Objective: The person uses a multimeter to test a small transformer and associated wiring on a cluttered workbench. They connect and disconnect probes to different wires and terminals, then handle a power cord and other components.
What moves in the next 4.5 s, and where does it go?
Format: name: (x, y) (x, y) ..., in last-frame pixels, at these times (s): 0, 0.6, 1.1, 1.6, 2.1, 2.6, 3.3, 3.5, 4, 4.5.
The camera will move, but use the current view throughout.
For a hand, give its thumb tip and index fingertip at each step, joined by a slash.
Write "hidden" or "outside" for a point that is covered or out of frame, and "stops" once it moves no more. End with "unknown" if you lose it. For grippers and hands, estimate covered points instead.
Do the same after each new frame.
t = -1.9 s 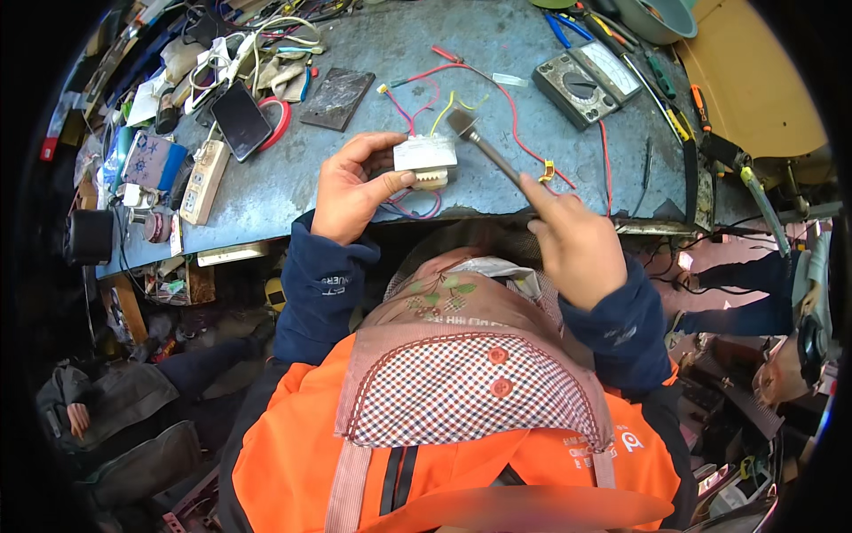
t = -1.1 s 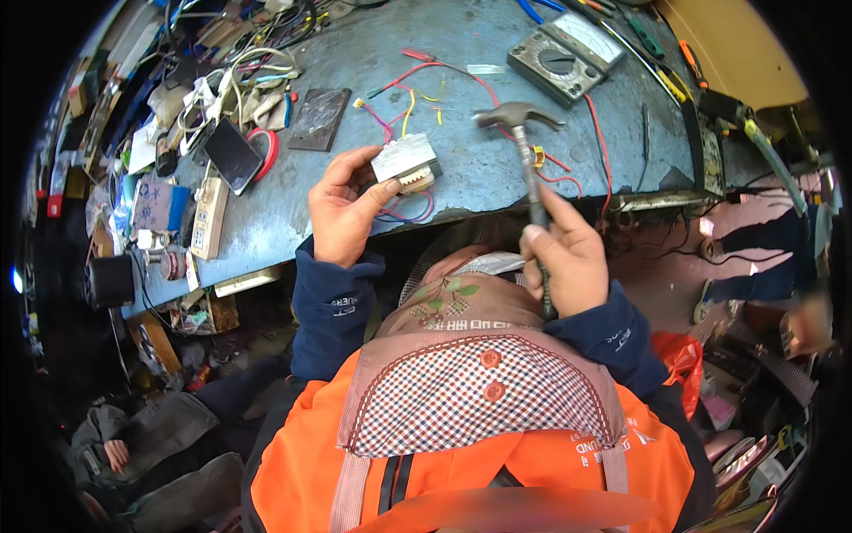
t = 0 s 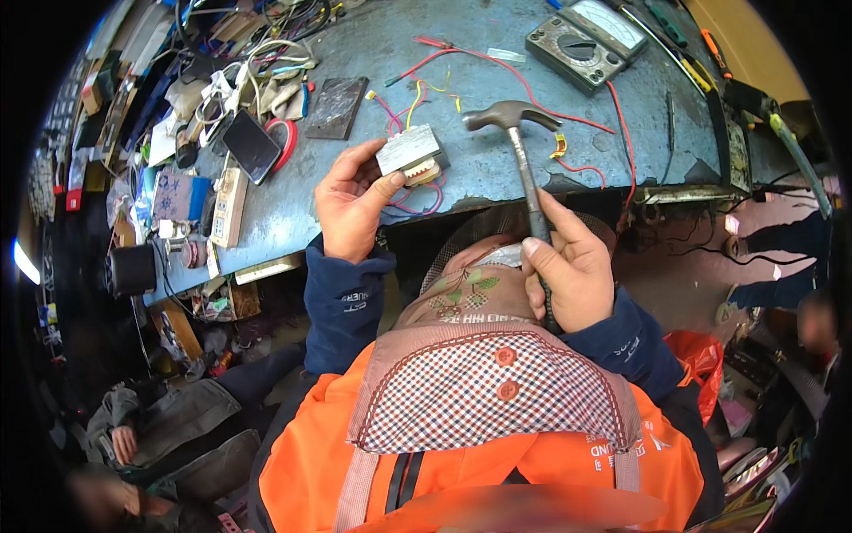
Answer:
claw hammer: (531, 197) (643, 153) (661, 129) (667, 136) stops
small transformer with colored wires: (411, 155) (411, 155) (414, 110) (413, 61) (408, 32) stops
left hand: (401, 177)/(383, 142) (401, 175)/(387, 142) (388, 104)/(412, 62) (418, 85)/(430, 37) (440, 81)/(451, 58) (458, 53)/(461, 47) (453, 57)/(453, 51) (446, 55)/(445, 48) (450, 52)/(447, 40) (151, 230)/(122, 186)
right hand: (524, 254)/(524, 204) (628, 202)/(643, 154) (655, 144)/(665, 123) (490, 87)/(488, 65) (503, 9)/(499, 0) (462, 44)/(459, 41) (488, 47)/(493, 45) (466, 46)/(465, 41) (508, 10)/(503, 7) (466, 28)/(465, 30)

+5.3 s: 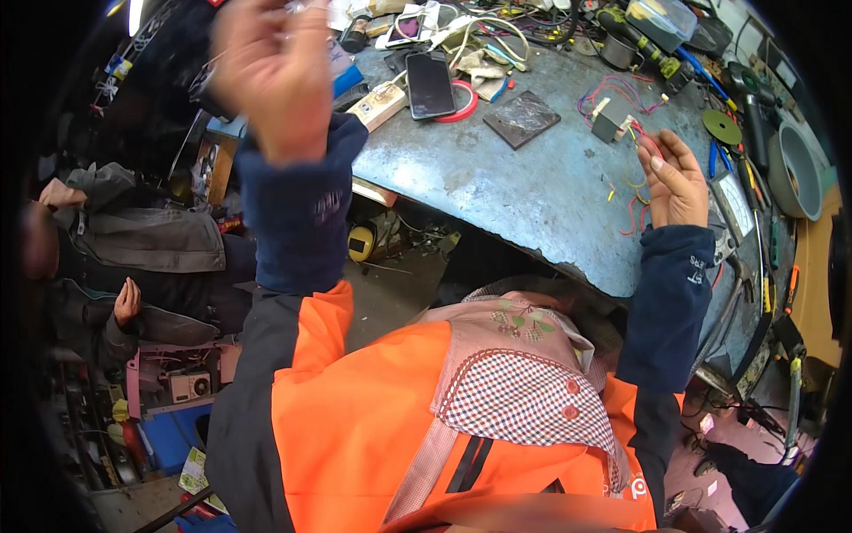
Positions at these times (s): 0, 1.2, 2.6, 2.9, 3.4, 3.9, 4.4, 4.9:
white power cord with plug and connector: (486, 37) (501, 51) (515, 57) (516, 56) (529, 57) (521, 56) (533, 61) (528, 58)
left hand: (337, 19)/outside (623, 133)/(631, 123) (617, 145)/(627, 144) (612, 146)/(623, 140) (617, 154)/(626, 147) (610, 125)/(609, 133) (604, 188)/(630, 164) (614, 173)/(627, 161)
right hand: (654, 158)/(658, 131) (653, 137)/(649, 132) (640, 148)/(635, 146) (634, 158)/(634, 153) (634, 158)/(635, 156) (632, 150)/(633, 144) (658, 152)/(649, 150) (661, 157)/(652, 156)

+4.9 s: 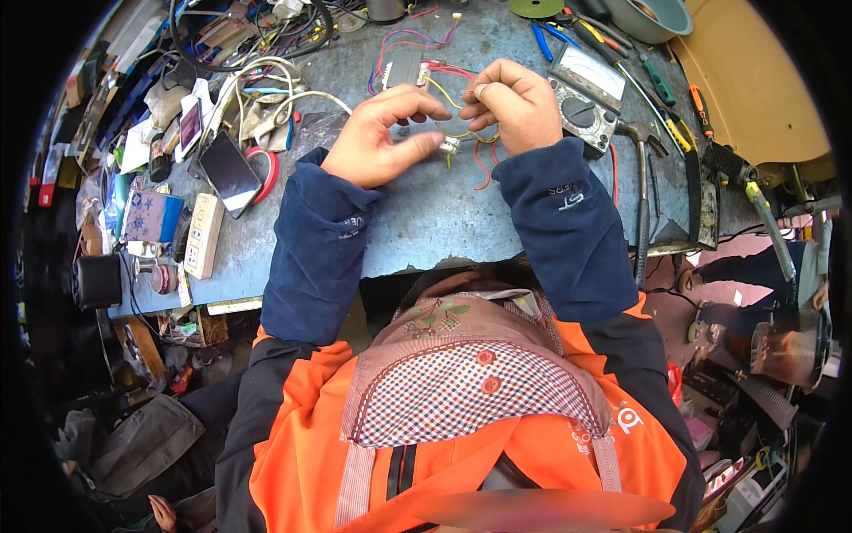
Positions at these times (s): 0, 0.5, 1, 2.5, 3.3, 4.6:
left hand: (440, 136)/(447, 115) (439, 135)/(428, 117) (436, 138)/(427, 124) (415, 113)/(424, 90) (424, 114)/(429, 92) (428, 128)/(436, 106)
right hand: (482, 85)/(472, 90) (465, 102)/(464, 104) (451, 119)/(455, 114) (449, 126)/(443, 117) (443, 115)/(441, 111) (443, 124)/(440, 113)

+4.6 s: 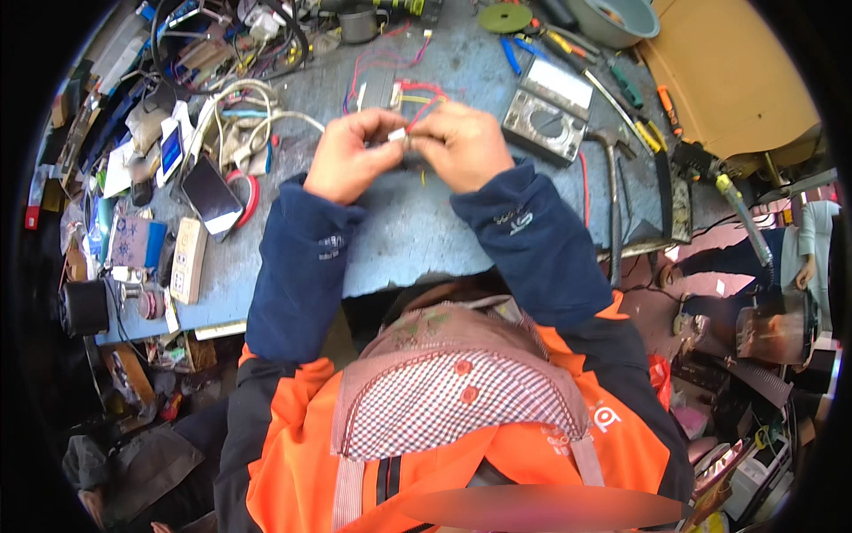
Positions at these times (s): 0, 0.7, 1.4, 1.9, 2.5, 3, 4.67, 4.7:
white power cord with plug and connector: (264, 112) (263, 107) (238, 118) (234, 103) (333, 188) (340, 192) (360, 290) (359, 291)
left hand: (404, 147)/(410, 126) (319, 88)/(321, 90) (205, 109)/(201, 95) (162, 101)/(159, 71) (426, 313)/(428, 302) (233, 109)/(214, 88) (333, 231)/(327, 217) (318, 233)/(312, 220)
right hand: (418, 142)/(414, 132) (480, 248)/(479, 238) (432, 244)/(439, 242) (449, 229)/(456, 229) (414, 213)/(401, 187) (417, 232)/(409, 212) (602, 268)/(619, 264) (601, 268)/(620, 264)

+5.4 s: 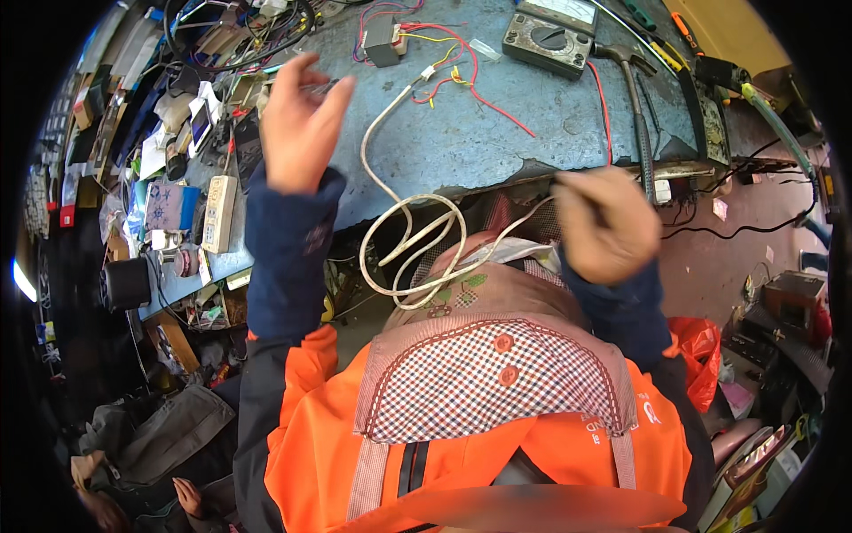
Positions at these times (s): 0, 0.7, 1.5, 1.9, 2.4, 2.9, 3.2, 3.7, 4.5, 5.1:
red multimeter probe with lead: (606, 123) (606, 123) (606, 123) (606, 123) (606, 123) (606, 123) (606, 123) (606, 123) (595, 161) (629, 141)
left hand: (356, 85)/(322, 61) (408, 44)/(371, 13) (404, 49)/(387, 14) (403, 48)/(387, 16) (403, 49)/(387, 17) (400, 62)/(393, 22) (391, 59)/(374, 13) (570, 228)/(560, 215) (583, 222)/(579, 214) (625, 135)/(630, 157)
right hand: (572, 185)/(577, 177) (474, 146)/(473, 137) (474, 147)/(471, 138) (470, 149)/(470, 141) (468, 150)/(470, 142) (472, 150)/(472, 141) (546, 213)/(550, 202) (573, 204)/(591, 194) (598, 182)/(585, 183) (611, 187)/(598, 153)

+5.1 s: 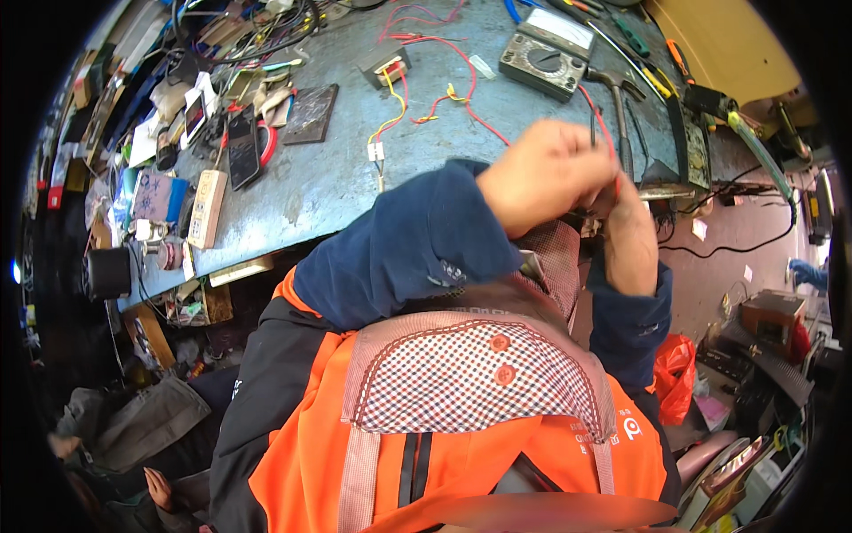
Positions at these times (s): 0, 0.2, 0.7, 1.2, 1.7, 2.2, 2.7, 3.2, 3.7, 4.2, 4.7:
red multimeter probe with lead: (614, 163) (627, 123) (636, 148) (574, 126) (619, 140) (698, 125) (644, 152) (587, 82) (464, 71) (467, 67) (525, 9)
black multimeter probe with lead: hidden hidden hidden hidden (556, 231) (698, 132) (665, 164) (595, 131) (493, 93) (494, 90) (479, 25)
left hand: (610, 158)/(613, 179) (602, 72)/(617, 110) (635, 220)/(641, 200) (597, 51)/(613, 106) (652, 65)/(660, 125) (545, 178)/(564, 157) (594, 237)/(600, 214) (577, 139)/(569, 120) outside outside (371, 39)/(370, 31)
right hand: (594, 206)/(583, 173) (600, 220)/(587, 215) (710, 135)/(665, 116) (621, 202)/(630, 166) (531, 235)/(517, 225) (688, 118)/(679, 66) (676, 171)/(665, 43) (597, 95)/(582, 38) (453, 86)/(456, 79) (464, 84)/(463, 85) outside/(452, 2)

